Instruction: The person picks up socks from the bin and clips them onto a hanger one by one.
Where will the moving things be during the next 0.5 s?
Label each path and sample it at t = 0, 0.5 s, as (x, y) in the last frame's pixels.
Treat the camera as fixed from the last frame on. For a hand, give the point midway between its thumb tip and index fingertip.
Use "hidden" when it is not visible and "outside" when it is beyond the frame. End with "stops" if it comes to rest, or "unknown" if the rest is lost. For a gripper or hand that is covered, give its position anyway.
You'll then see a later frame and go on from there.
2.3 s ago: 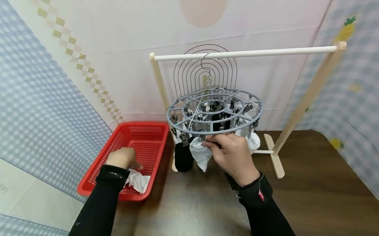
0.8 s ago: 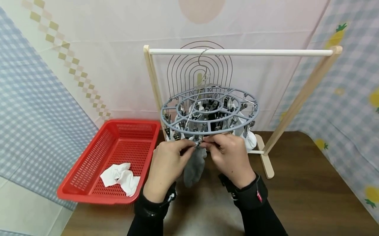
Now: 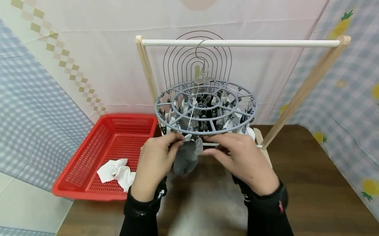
right hand: (208, 144) (246, 120)

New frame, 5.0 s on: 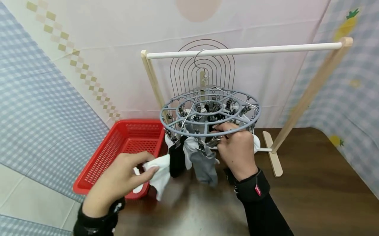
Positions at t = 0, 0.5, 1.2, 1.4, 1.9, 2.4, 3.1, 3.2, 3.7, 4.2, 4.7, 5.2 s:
round gray clip hanger: (210, 109) (209, 109) (210, 109) (209, 109) (209, 109) (209, 110) (209, 110) (208, 110) (209, 109) (218, 106) stops
white sock: (158, 173) (214, 195) (211, 159) (208, 158) (208, 157) (206, 153) (213, 151) (212, 155) stops
left hand: (157, 168) (213, 189) (210, 144) (208, 142) (210, 138) (208, 137) (209, 146) (210, 153) (203, 148) (196, 132) (193, 129) (190, 128)
right hand: (219, 131) (218, 130) (219, 131) (220, 132) (222, 134) (221, 134) (245, 129) (244, 130) (222, 137) (216, 138) (206, 145) (206, 143)

